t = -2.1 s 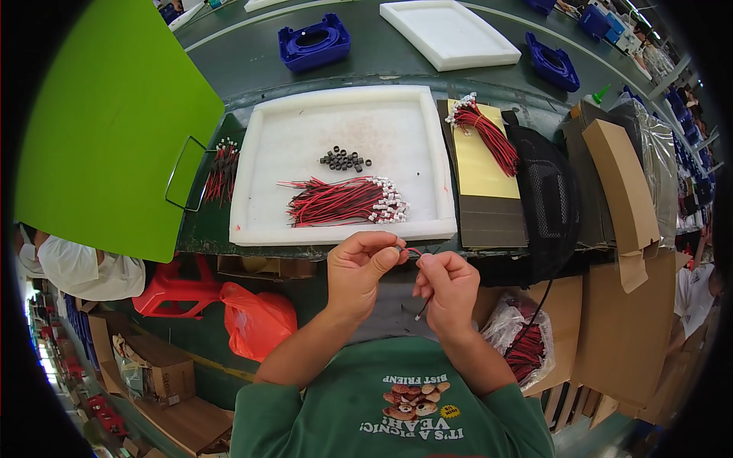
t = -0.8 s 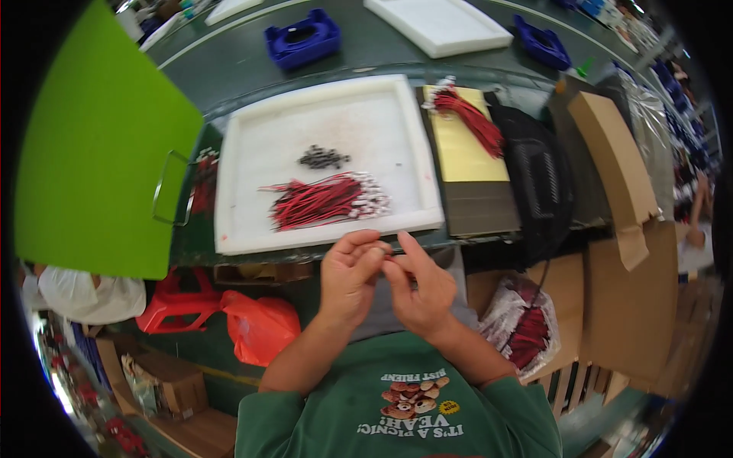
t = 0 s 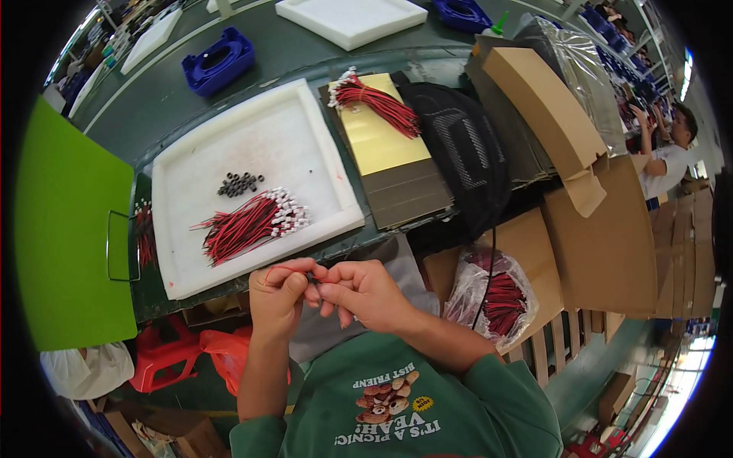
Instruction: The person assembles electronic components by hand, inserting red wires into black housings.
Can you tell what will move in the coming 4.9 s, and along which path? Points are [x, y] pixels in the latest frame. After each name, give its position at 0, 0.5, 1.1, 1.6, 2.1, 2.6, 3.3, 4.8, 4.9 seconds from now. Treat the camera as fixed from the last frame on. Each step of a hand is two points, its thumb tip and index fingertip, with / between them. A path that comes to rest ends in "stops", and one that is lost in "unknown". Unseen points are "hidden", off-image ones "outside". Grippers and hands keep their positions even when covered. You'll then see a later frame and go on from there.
red and black wire with white connector: [316, 282] [325, 277] [337, 272] [347, 273] [330, 271] [323, 262] [324, 257] [339, 304] [337, 292]
small black ferrite ring: [310, 277] [318, 278] [327, 278] [322, 277] [318, 277] [314, 276] [314, 270] hidden [337, 298]
left hand: [293, 268]/[302, 261] [337, 292]/[344, 291] [315, 276]/[328, 271] [329, 273]/[334, 274] [308, 278]/[315, 277] [300, 277]/[311, 270] [302, 274]/[311, 267] [320, 295]/[329, 289] [328, 299]/[339, 292]
right hand: [322, 291]/[319, 293] [337, 274]/[328, 272] [361, 272]/[364, 276] [371, 246]/[365, 252] [360, 253]/[359, 264] [329, 287]/[326, 282] [324, 283]/[322, 278] [328, 280]/[322, 270] [329, 256]/[333, 263]

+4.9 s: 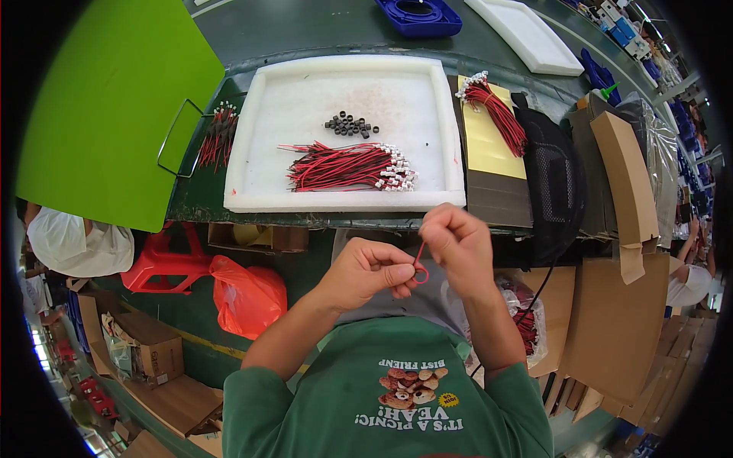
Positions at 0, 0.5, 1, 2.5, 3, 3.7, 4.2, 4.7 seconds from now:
red and black wire with white connector: [420, 263] [420, 255] [404, 239] [387, 226] [413, 225] [454, 223] [439, 203] [507, 242]
small black ferrite ring: [416, 269] [414, 268] hidden hidden hidden [461, 234] [437, 208] hidden
left hand: [409, 267]/[418, 265] [409, 272]/[418, 268] [406, 270]/[416, 271] [388, 229]/[399, 228] [416, 268]/[411, 260] [454, 239]/[466, 225] [425, 211]/[437, 224] [490, 241]/[491, 232]
right hand: [430, 227]/[428, 235] [452, 197]/[442, 200] [414, 249]/[409, 243] [404, 257]/[406, 256] [415, 246]/[415, 251] [475, 244]/[481, 236] [456, 262]/[457, 262] [484, 178]/[479, 166]

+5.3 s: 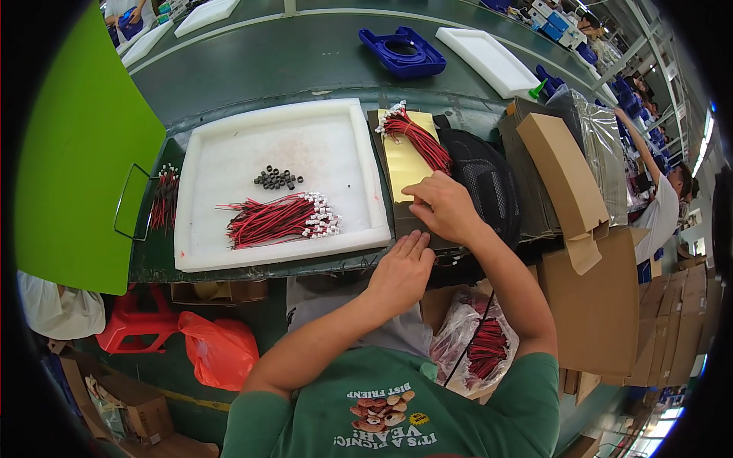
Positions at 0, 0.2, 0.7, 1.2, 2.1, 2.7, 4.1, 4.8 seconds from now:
red and black wire with white connector: [442, 261] [442, 258] [444, 261] [386, 235] [377, 223] [396, 249] [371, 273] [366, 257]
dark gray foam tape strip: [402, 210] [400, 207] [430, 186] [469, 243] [381, 242] [402, 260] [369, 287] [361, 280]
left hand: [428, 262]/[426, 253] [428, 262]/[425, 253] [427, 263]/[425, 253] [395, 246]/[401, 243] [375, 248]/[386, 234] [375, 257]/[386, 251] [343, 277]/[349, 281] [350, 282]/[357, 270]
right hand: [416, 209]/[407, 193] [408, 210]/[399, 190] [436, 168]/[440, 155] [496, 238]/[487, 200] [429, 303]/[435, 241] [442, 299]/[452, 252] [385, 281]/[383, 277] [378, 280]/[379, 276]

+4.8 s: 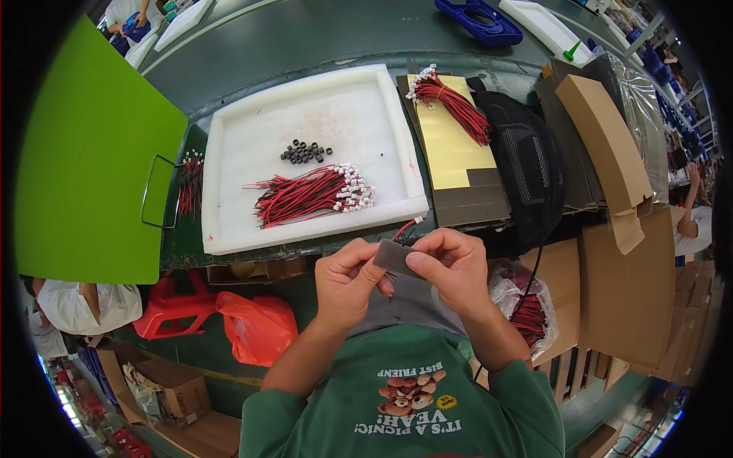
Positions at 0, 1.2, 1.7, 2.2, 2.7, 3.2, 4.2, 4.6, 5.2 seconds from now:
red and black wire with white connector: [401, 232] [382, 245] [373, 241] [378, 243] [389, 244] [391, 239] [384, 229] [382, 233] [380, 238]
dark gray foam tape strip: [395, 258] [405, 266] [395, 260] [391, 259] [392, 258] [392, 251] [390, 245] [383, 251] [378, 258]
left hand: [384, 259]/[391, 246] [379, 259]/[398, 260] [384, 253]/[394, 244] [379, 248]/[391, 237] [379, 247]/[387, 241] [384, 247]/[385, 237] [377, 241]/[381, 235] [368, 243]/[377, 240] [380, 264]/[385, 268]
right hand: [413, 257]/[414, 253] [407, 268]/[417, 256] [409, 263]/[412, 252] [405, 261]/[404, 249] [405, 256]/[405, 244] [402, 256]/[400, 242] [398, 257]/[396, 231] [396, 254]/[395, 227] [388, 255]/[382, 245]

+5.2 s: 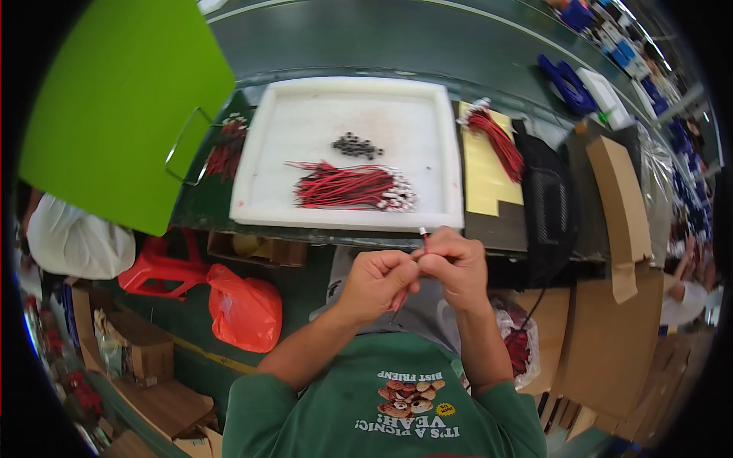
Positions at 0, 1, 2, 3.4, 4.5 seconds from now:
red and black wire with white connector: [423, 244] [227, 145] hidden hidden hidden
left hand: [418, 267]/[419, 273] [246, 156]/[247, 163] [375, 158]/[369, 158] [352, 168]/[351, 151] [390, 211]/[385, 203]
right hand: [425, 261]/[421, 251] [379, 218]/[371, 204] [413, 236]/[410, 237] [402, 170]/[408, 169] [463, 201]/[467, 183]

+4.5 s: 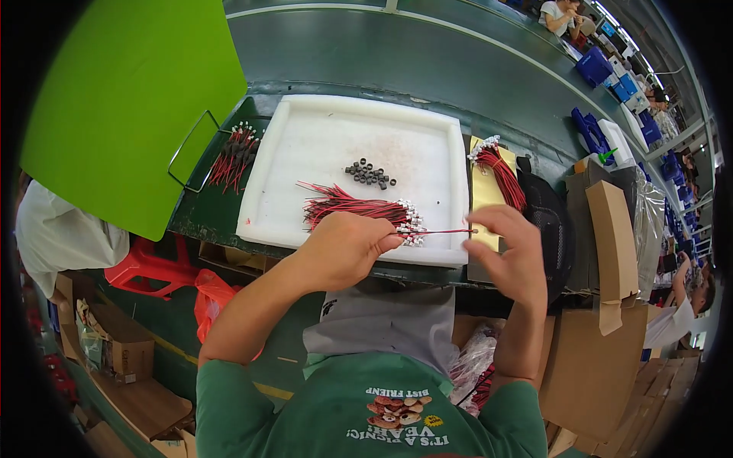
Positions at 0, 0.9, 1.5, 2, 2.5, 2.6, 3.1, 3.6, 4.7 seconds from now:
red and black wire with white connector: [438, 231] [462, 273] [431, 278] [426, 280] [414, 289] [413, 289] [414, 287] [421, 285] [431, 295]
small black ferrite ring: hidden hidden [419, 263] [413, 266] [410, 266] [408, 266] [406, 265] [409, 273] [428, 296]
left hand: [400, 243]/[394, 234] [409, 210]/[416, 207] [412, 266]/[412, 255] [410, 270]/[410, 246] [408, 272]/[409, 248] [407, 272]/[408, 248] [401, 271]/[408, 254] [405, 277]/[410, 258] [424, 295]/[425, 295]
right hand: [471, 238]/[476, 221] [470, 275]/[467, 275] [436, 288]/[436, 289] [433, 291]/[434, 291] [421, 300]/[423, 304] [420, 302]/[421, 305] [424, 294]/[421, 300] [430, 290]/[425, 297] [461, 268]/[451, 256]

